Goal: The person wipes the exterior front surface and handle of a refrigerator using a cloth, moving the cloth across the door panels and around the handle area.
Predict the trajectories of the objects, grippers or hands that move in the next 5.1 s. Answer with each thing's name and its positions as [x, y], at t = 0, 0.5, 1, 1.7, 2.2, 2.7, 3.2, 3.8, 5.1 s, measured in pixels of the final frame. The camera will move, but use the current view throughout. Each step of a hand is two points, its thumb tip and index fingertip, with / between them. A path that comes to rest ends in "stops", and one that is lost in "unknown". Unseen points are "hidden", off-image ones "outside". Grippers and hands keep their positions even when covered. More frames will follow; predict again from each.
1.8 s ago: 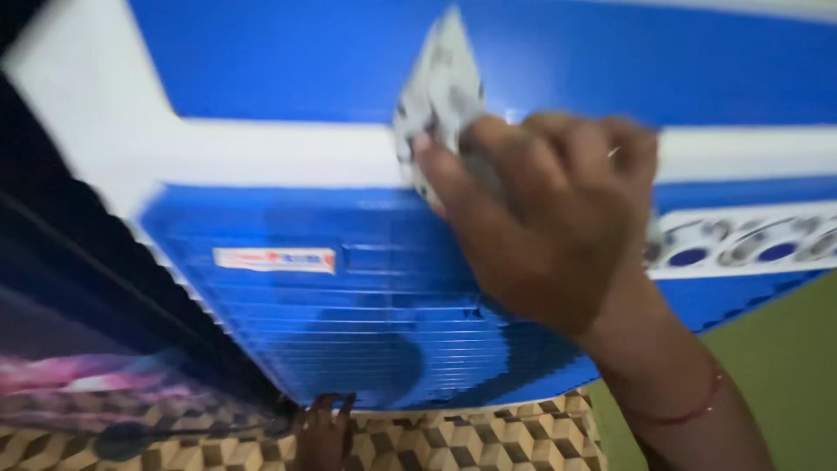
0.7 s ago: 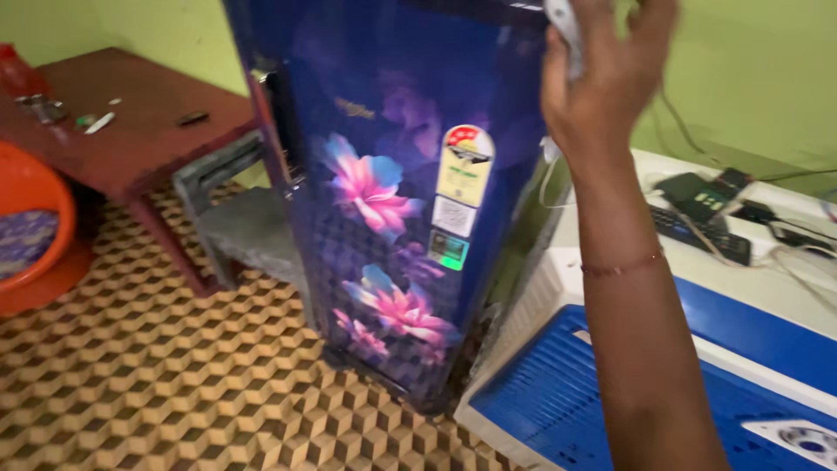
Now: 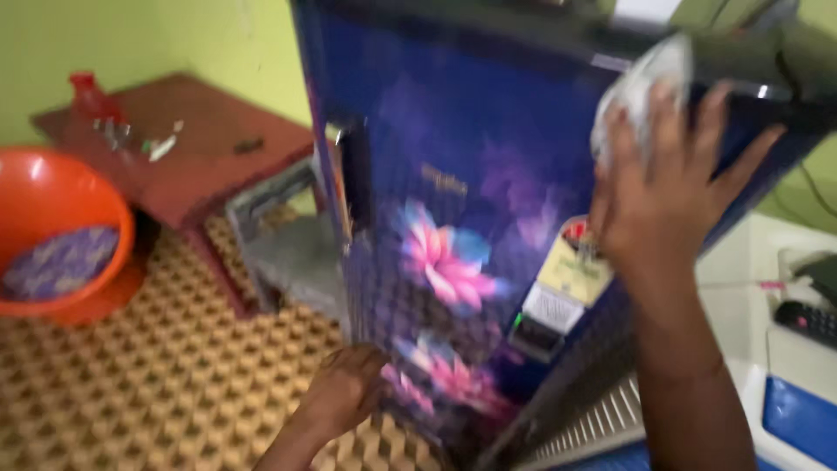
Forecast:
white patterned cloth: [641, 98] [694, 147] hidden hidden [478, 33] [595, 26] [785, 14] outside [435, 157]
left hand: [381, 388]/[387, 355] [390, 168]/[377, 124] [344, 39]/outside [290, 38]/outside [364, 50]/outside [365, 47]/[356, 3] [360, 30]/outside [298, 63]/[294, 27] [388, 203]/[393, 153]
right hand: [624, 154]/[648, 102] [656, 181]/[686, 137] unknown

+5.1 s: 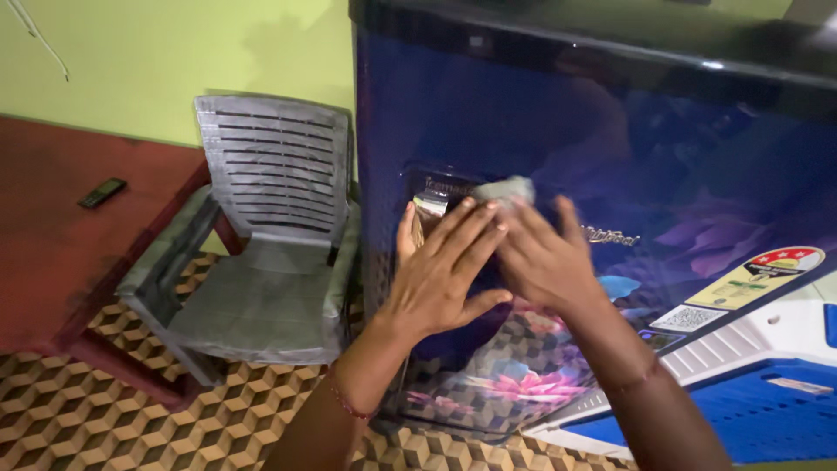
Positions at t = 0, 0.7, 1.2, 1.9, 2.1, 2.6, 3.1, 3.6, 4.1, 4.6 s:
white patterned cloth: [504, 199] [518, 170] [836, 203] [700, 55] [778, 74] outside outside [598, 127] [388, 149] [480, 274]
left hand: [497, 286]/[489, 219] [447, 275]/[419, 239] [456, 282]/[417, 254] [454, 238]/[452, 201] [455, 237]/[449, 202] [451, 239]/[433, 209] [443, 250]/[439, 211] [439, 246]/[433, 210] [404, 286]/[359, 237] [441, 288]/[418, 200]
right hand: [510, 253]/[499, 220] [467, 224]/[487, 177] [726, 237]/[811, 196] [577, 141]/[626, 66] [726, 96]/[802, 16] outside [751, 140]/outside [372, 49]/outside [387, 238]/[376, 183] [472, 297]/[447, 270]

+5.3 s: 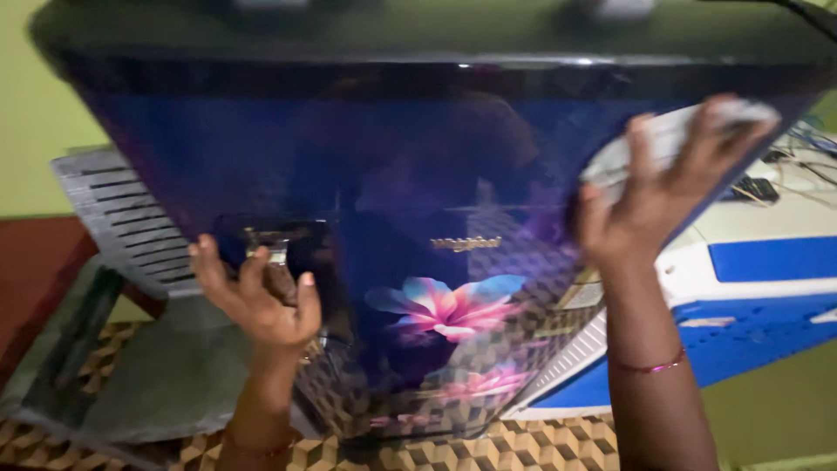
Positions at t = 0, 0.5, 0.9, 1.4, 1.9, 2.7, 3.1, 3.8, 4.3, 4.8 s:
white patterned cloth: [667, 144] [525, 102] [759, 46] [651, 199] [400, 211] [393, 253] [395, 252] [325, 225] [276, 237] [336, 270]
left hand: [303, 270]/[262, 241] [358, 207]/[326, 171] [327, 204]/[303, 160] [286, 216]/[215, 180] [302, 237]/[262, 183] [303, 235]/[263, 190] [301, 236]/[262, 197] [260, 256]/[259, 222] [150, 299]/[173, 224] [200, 302]/[226, 232]
right hand: [595, 180]/[640, 121] [470, 164]/[491, 99] [724, 68]/outside [602, 211]/[673, 177] [362, 258]/[379, 201] [392, 301]/[382, 281] [366, 293]/[365, 264] [319, 279]/[301, 259] [280, 285]/[262, 253] [316, 291]/[306, 278]

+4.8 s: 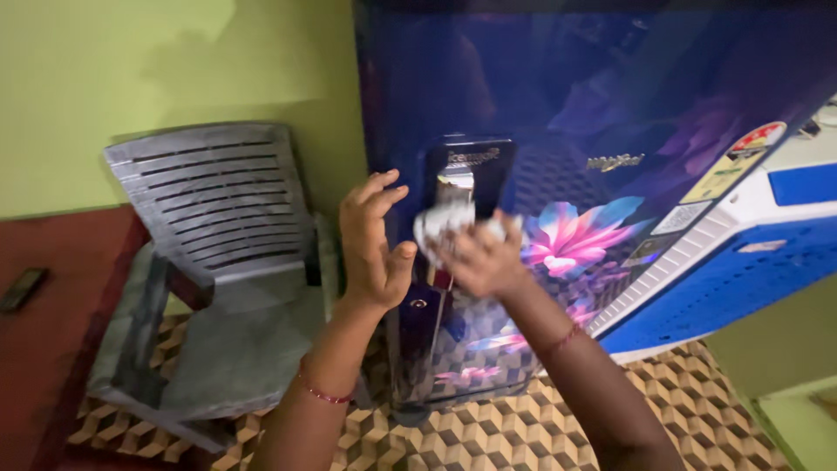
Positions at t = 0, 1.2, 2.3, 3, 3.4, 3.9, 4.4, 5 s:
white patterned cloth: [458, 229] [585, 144] [495, 235] [533, 241] [557, 238] [685, 96] [553, 196] [791, 88]
left hand: [407, 243]/[399, 187] [466, 203]/[470, 160] [457, 208]/[452, 190] [452, 214]/[446, 192] [439, 219]/[435, 194] [431, 221]/[427, 191] [439, 223]/[426, 195] [427, 226]/[408, 204]
right hand: [436, 252]/[432, 238] [551, 182]/[571, 139] [487, 260]/[478, 236] [521, 255]/[531, 235] [534, 261]/[558, 231] [656, 124]/[694, 82] [535, 243]/[537, 195] [751, 114]/[806, 99]

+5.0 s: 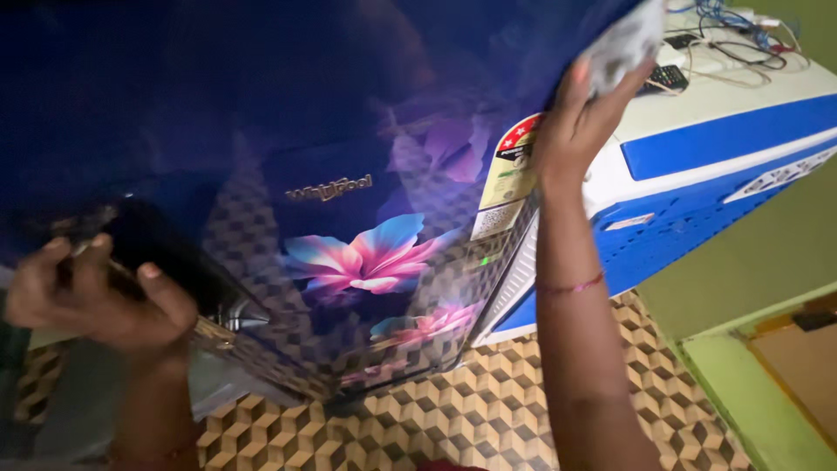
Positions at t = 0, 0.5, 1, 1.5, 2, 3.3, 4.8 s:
white patterned cloth: [624, 47] [515, 269] [358, 206] [221, 238] [286, 314] [212, 342] [282, 335]
left hand: [143, 265]/[101, 239] [156, 262]/[111, 229] [125, 274]/[103, 228] [78, 303]/[63, 250] [200, 335]/[164, 307] [120, 405]/[108, 382] [123, 299]/[131, 254]
right hand: [578, 83]/[646, 61] [501, 269]/[528, 259] [321, 240]/[347, 195] [230, 288]/[206, 264] [286, 337]/[271, 329] [232, 365]/[189, 351] [273, 353]/[269, 327]

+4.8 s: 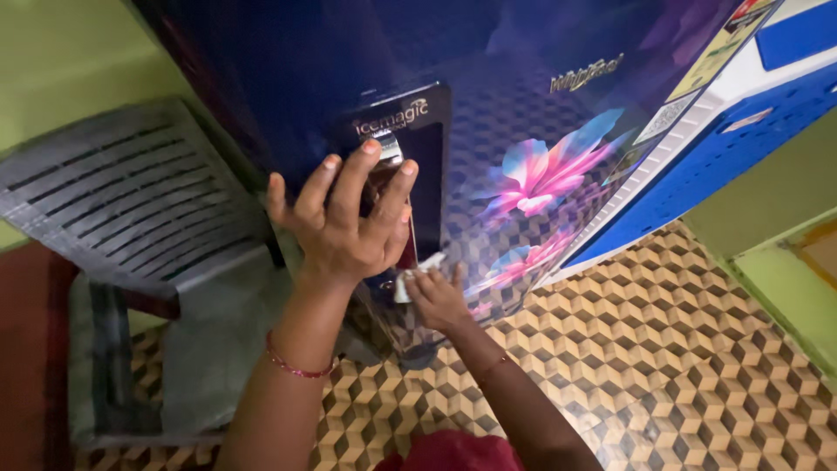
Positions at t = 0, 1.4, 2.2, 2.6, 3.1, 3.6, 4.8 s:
white patterned cloth: [417, 277] [422, 200] [728, 28] [458, 153] [588, 133] [585, 116] [602, 103]
left hand: [405, 206]/[412, 162] [405, 232]/[376, 174] [378, 186]/[342, 169] [384, 194]/[349, 149] [371, 204]/[334, 164] [557, 206]/[553, 198] [624, 264]/[628, 233]
right hand: [412, 295]/[405, 272] [427, 232]/[408, 205] [695, 48]/outside [438, 191]/[449, 147] [548, 164]/[577, 119] [568, 154]/[581, 106] [575, 155]/[601, 96]

